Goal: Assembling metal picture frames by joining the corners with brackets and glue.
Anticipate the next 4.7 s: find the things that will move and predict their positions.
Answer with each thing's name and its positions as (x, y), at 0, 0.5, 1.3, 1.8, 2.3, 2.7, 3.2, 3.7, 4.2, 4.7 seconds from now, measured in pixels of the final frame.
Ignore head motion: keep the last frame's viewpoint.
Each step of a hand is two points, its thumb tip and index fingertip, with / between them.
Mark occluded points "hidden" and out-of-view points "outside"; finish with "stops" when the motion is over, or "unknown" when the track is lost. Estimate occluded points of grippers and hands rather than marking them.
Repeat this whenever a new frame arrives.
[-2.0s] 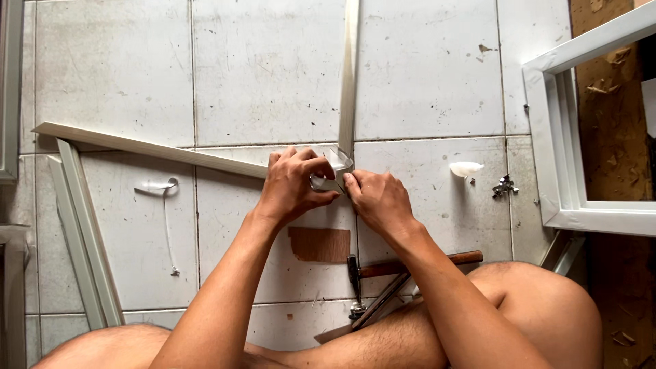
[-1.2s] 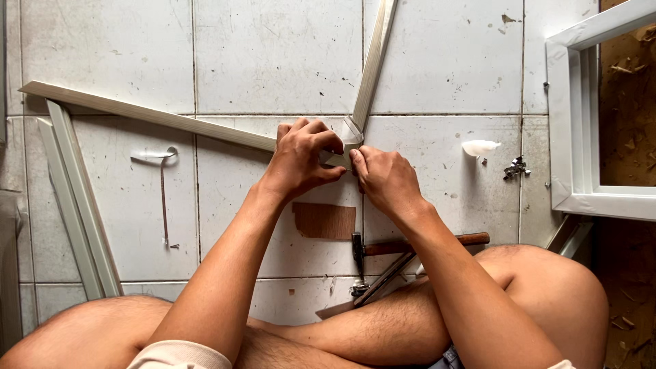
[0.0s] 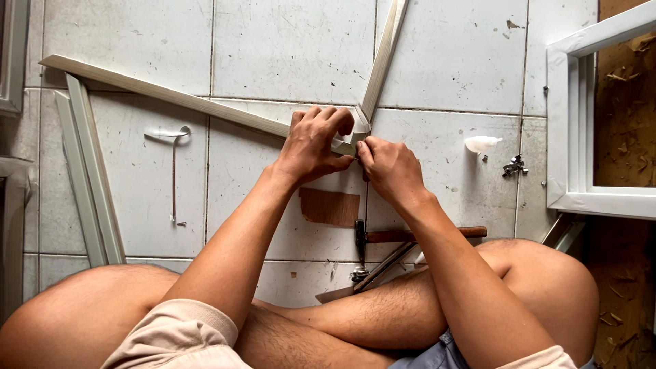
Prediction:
left hand: (349, 162)/(346, 134) (349, 163)/(362, 145) (349, 162)/(358, 147) (350, 164)/(358, 150) (349, 162)/(359, 149) (348, 163)/(359, 142) (347, 160)/(354, 135) (348, 159)/(354, 131) (348, 160)/(356, 127) (348, 162)/(357, 133)
right hand: (364, 141)/(367, 164) (368, 152)/(362, 164) (359, 156)/(357, 161) (361, 157)/(356, 161) (367, 148)/(371, 150) (359, 147)/(358, 154) (365, 130)/(366, 146) (360, 139)/(358, 155) stops

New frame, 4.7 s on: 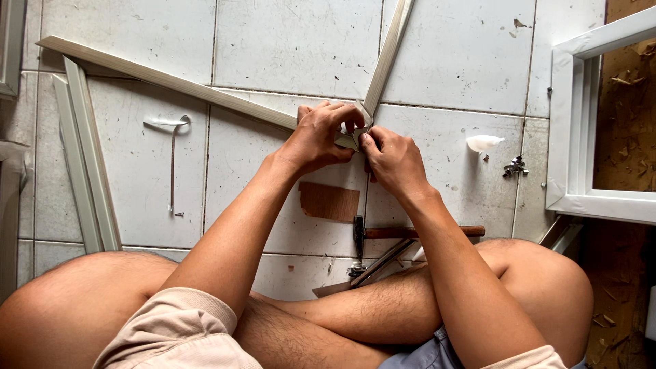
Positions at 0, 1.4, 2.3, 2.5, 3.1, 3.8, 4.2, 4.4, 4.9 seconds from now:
right hand: (367, 136)/(364, 150) (364, 142)/(363, 153) (365, 143)/(360, 154) (364, 140)/(359, 154) (364, 138)/(362, 159) (359, 141)/(365, 157) (361, 141)/(368, 154) (360, 142)/(364, 156) (356, 148)/(364, 158)

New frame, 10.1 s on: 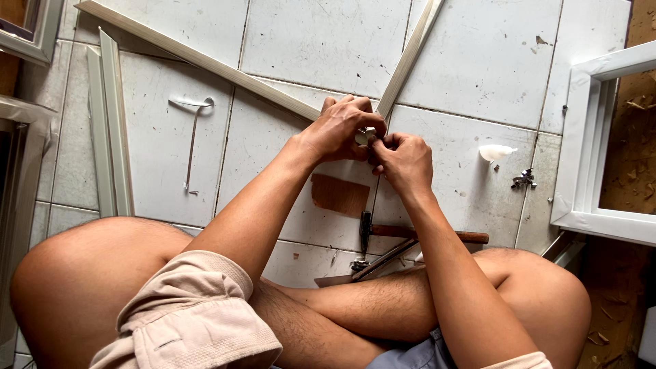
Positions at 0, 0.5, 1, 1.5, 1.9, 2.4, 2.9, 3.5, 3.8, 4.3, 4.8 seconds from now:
left hand: (364, 152)/(378, 138) (365, 152)/(377, 138) (363, 151)/(375, 140) (358, 150)/(383, 105) (352, 148)/(357, 131) stops
right hand: (371, 139)/(374, 149) (372, 142)/(373, 149) (372, 144)/(373, 151) (377, 141)/(383, 140) (381, 129)/(381, 143) (382, 131)/(381, 144) (381, 130)/(380, 144) stops

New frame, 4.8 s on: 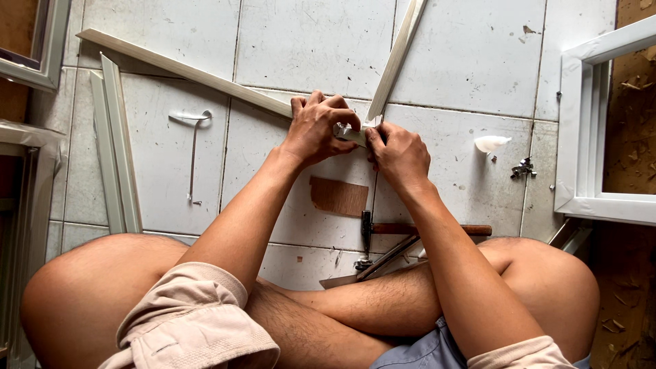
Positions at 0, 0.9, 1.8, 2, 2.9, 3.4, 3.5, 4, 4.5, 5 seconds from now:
cream metal frame strip: (397, 56) (396, 54) (395, 51) (395, 52) (398, 39) (395, 46) stops
small white glue bottle: (490, 144) (490, 144) (490, 144) (490, 144) (458, 144) (376, 169) stops
left hand: (354, 148)/(354, 131) (354, 149)/(353, 132) (356, 148)/(371, 135) (357, 149)/(368, 140) stops
right hand: (369, 129)/(370, 146) (369, 129)/(370, 145) (371, 149)/(371, 148) (373, 157)/(370, 150) (446, 140)/(451, 137) (372, 173)/(386, 175) (370, 172)/(385, 175) stops

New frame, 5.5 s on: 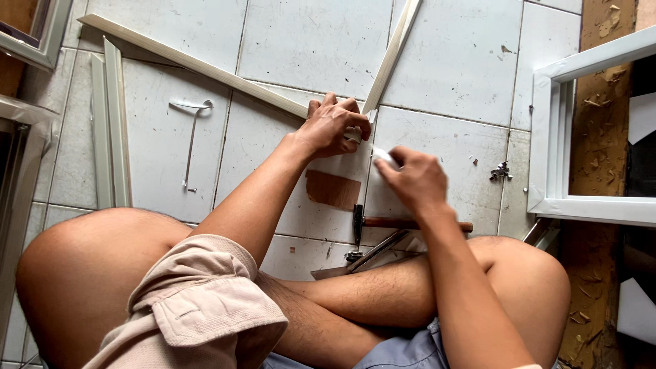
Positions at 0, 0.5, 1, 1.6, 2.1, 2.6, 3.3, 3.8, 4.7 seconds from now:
cream metal frame strip: (219, 76) (221, 75) (222, 76) (222, 75) (221, 74) (223, 75) (224, 75) (226, 67) (219, 126)
cream metal frame strip: (392, 53) (394, 53) (395, 54) (395, 49) (394, 49) (397, 52) (399, 51) (407, 45) (426, 119)
small white glue bottle: (383, 157) (431, 129) stops
left hand: (352, 145)/(362, 139) (352, 145)/(361, 140) (353, 146)/(361, 140) (355, 145)/(363, 140) (354, 144)/(362, 139) (356, 147)/(362, 141) (346, 141)/(345, 122) (349, 141)/(344, 127) (343, 171)/(324, 116)
right hand: (380, 163)/(388, 165) (424, 134)/(437, 123) (365, 160)/(377, 152) (382, 165)/(389, 166) (398, 160)/(403, 159) (400, 154)/(407, 150) (369, 134)/(358, 117) (361, 137)/(359, 127) (359, 162)/(359, 160)

